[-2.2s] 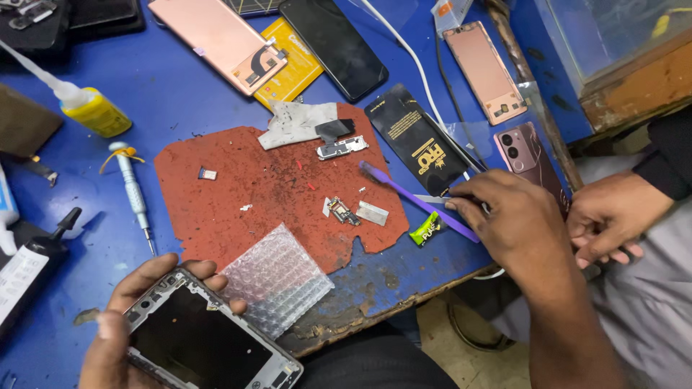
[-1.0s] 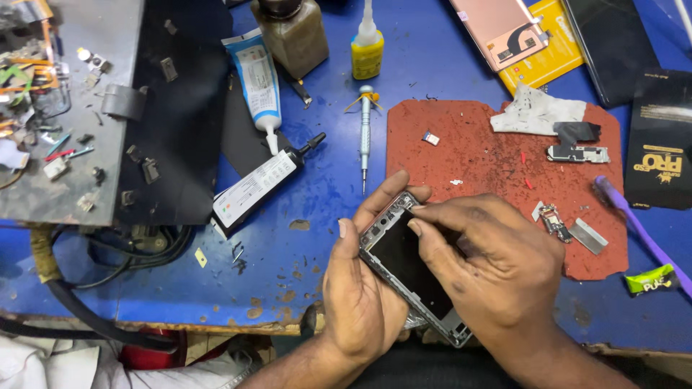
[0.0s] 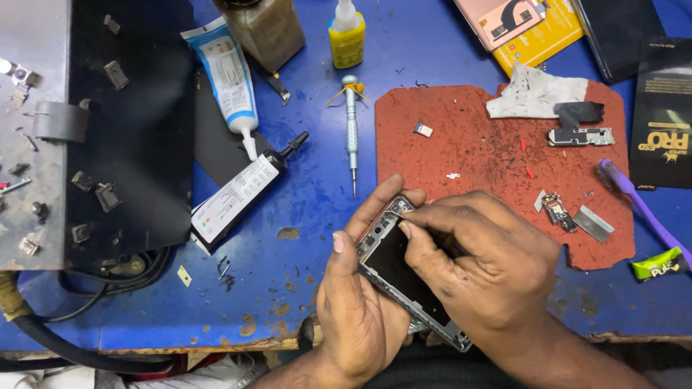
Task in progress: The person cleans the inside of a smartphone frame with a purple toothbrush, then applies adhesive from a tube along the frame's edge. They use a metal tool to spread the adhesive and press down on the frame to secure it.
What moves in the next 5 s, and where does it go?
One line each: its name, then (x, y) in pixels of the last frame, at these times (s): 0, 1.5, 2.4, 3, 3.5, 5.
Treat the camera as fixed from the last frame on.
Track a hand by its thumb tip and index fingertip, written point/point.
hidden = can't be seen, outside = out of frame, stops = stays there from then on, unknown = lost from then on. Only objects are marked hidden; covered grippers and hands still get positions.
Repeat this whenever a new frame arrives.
smartphone frame: (411, 273) (412, 276) (414, 278) (415, 278) (409, 277) (419, 318)
thin metal blade: (398, 216) (409, 214) (414, 211) (423, 215) (398, 228) (391, 200)
right hand: (409, 228)/(421, 212) (415, 225)/(426, 214) (420, 221)/(432, 208) (427, 224)/(439, 216) (409, 233)/(417, 217) (426, 241)/(398, 210)

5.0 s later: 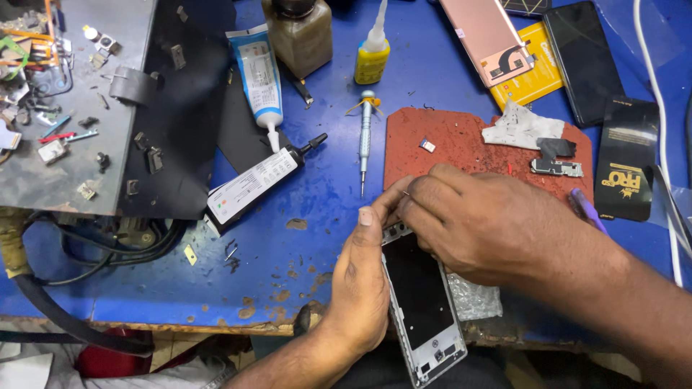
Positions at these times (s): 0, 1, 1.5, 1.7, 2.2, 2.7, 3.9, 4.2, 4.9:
smartphone frame: (419, 297) (419, 271) (412, 267) (411, 267) (413, 267) (411, 263) (406, 268) (397, 244) (401, 222)
thin metal blade: (404, 193) (445, 218) (409, 215) (407, 216) (417, 209) (407, 213) (386, 231) (380, 235) (370, 242)
left hand: (361, 212)/(408, 186) (345, 208)/(402, 182) (349, 207)/(399, 180) (348, 209)/(398, 182) (348, 210)/(399, 184) (348, 209)/(402, 183) (334, 210)/(403, 177) (330, 212)/(399, 177) (338, 220)/(392, 168)
right hand: (431, 230)/(410, 202) (455, 228)/(461, 211) (415, 224)/(424, 206) (415, 225)/(423, 209) (418, 218)/(429, 205) (413, 222)/(424, 206) (414, 235)/(421, 223) (386, 245)/(394, 228) (376, 252)/(386, 238)

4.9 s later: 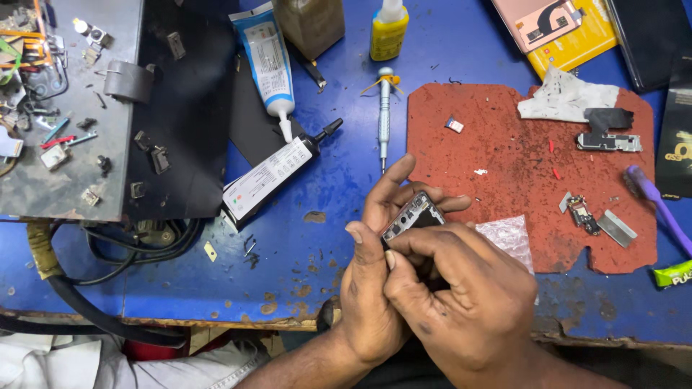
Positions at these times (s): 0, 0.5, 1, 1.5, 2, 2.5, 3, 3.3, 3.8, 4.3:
smartphone frame: (419, 225) (416, 226) (428, 275) (419, 267) (407, 242) (409, 239) (408, 237) (413, 243) (413, 260) (414, 279)
left hand: (345, 229)/(409, 160) (339, 239)/(410, 166) (314, 226)/(405, 168) (314, 226)/(409, 171) (323, 223)/(413, 172) (332, 223)/(419, 174) (331, 224)/(422, 173) (331, 227)/(423, 174) (331, 225)/(421, 175) (328, 221)/(417, 174)
right hand: (393, 256)/(403, 241) (389, 270)/(397, 251) (404, 248)/(411, 226) (391, 261)/(393, 238) (396, 251)/(402, 238) (399, 245)/(410, 230) (393, 249)/(402, 236) (390, 259)/(400, 246) (403, 244)/(413, 231) (417, 247)/(425, 234)

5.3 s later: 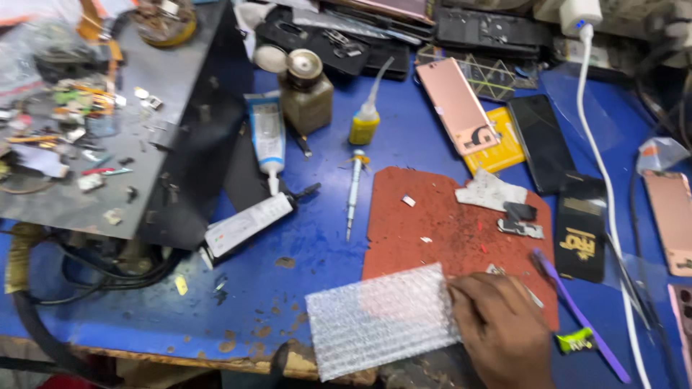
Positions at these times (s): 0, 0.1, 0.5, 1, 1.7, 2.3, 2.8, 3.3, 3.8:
smartphone frame: hidden hidden hidden (403, 311) (425, 262) (437, 246) (409, 249) (374, 258) (373, 265)
left hand: (476, 308)/(470, 284) (439, 267)/(420, 259) (481, 286)/(463, 283) (418, 256)/(434, 210) (405, 291)/(402, 234) (395, 329)/(390, 322) (389, 290)/(388, 284) (381, 288)/(383, 259) (385, 295)/(382, 261)
right hand: (452, 292)/(458, 281) (446, 293)/(451, 279) (446, 295)/(451, 281) (475, 299)/(461, 278) (447, 303)/(444, 261) (455, 290)/(454, 247) (450, 287)/(431, 250) (423, 336)/(414, 305) (418, 304)/(417, 306)

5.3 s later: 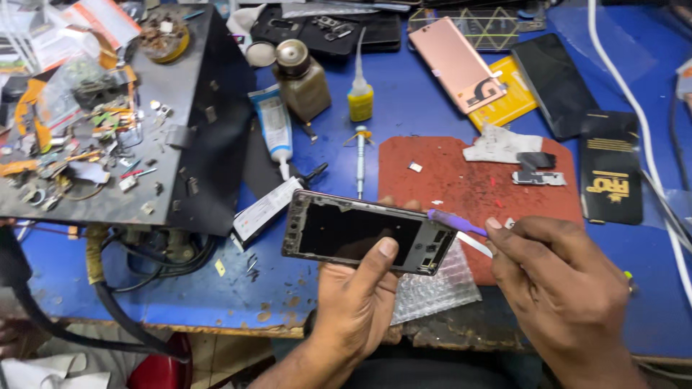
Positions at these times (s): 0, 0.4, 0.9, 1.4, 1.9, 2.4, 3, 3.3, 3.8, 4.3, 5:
smartphone frame: (370, 233) (374, 237) (344, 250) (313, 238) (311, 228) (308, 230) (299, 246) (301, 242) (291, 229) (310, 224) (302, 215)
purple toothbrush: (481, 231) (450, 227) (377, 220) (472, 228) (531, 217) (437, 223) (418, 233) (436, 229) (493, 228) (484, 234) (417, 303)
left hand: (392, 245)/(389, 211) (399, 250)/(398, 234) (397, 263)/(395, 246) (339, 245)/(327, 213) (332, 238)/(325, 199) (337, 241)/(331, 204) (331, 260)/(312, 225) (335, 255)/(326, 218) (318, 237)/(308, 199) (334, 236)/(328, 198) (320, 220)/(310, 192)
right hand: (487, 240)/(490, 222) (453, 240)/(451, 219) (408, 251)/(405, 224) (484, 244)/(488, 217) (538, 238)/(544, 219) (450, 233)/(454, 219) (429, 254)/(426, 226) (442, 241)/(440, 223) (507, 237)/(511, 232) (495, 239)/(505, 232) (434, 313)/(429, 291)

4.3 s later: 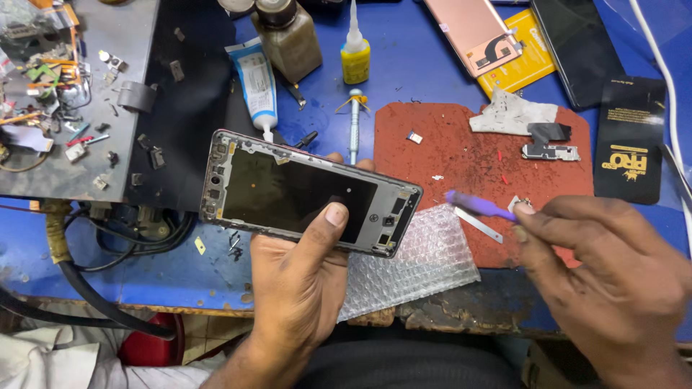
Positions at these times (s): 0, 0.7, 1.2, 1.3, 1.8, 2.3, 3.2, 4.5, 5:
smartphone frame: (311, 194) (302, 182) (311, 185) (330, 178) (311, 184) (322, 185) (390, 179) (399, 200) (392, 205)
purple toothbrush: (508, 215) (422, 283) (421, 250) (406, 240) (428, 250) (513, 230) (517, 196) (368, 269) (515, 193)
left hand: (339, 209)/(334, 164) (323, 190)/(313, 156) (332, 192)/(326, 160) (354, 188)/(351, 157) (338, 196)/(333, 165) (342, 195)/(342, 165) (381, 241)/(395, 204) (384, 252)/(395, 236) (382, 255)/(397, 229)
right hand: (522, 222)/(536, 215) (443, 296)/(440, 274) (429, 259)/(426, 246) (424, 261)/(422, 244) (432, 270)/(430, 247) (518, 247)/(529, 228) (495, 216)/(510, 205) (401, 273)/(400, 263) (517, 199)/(539, 192)

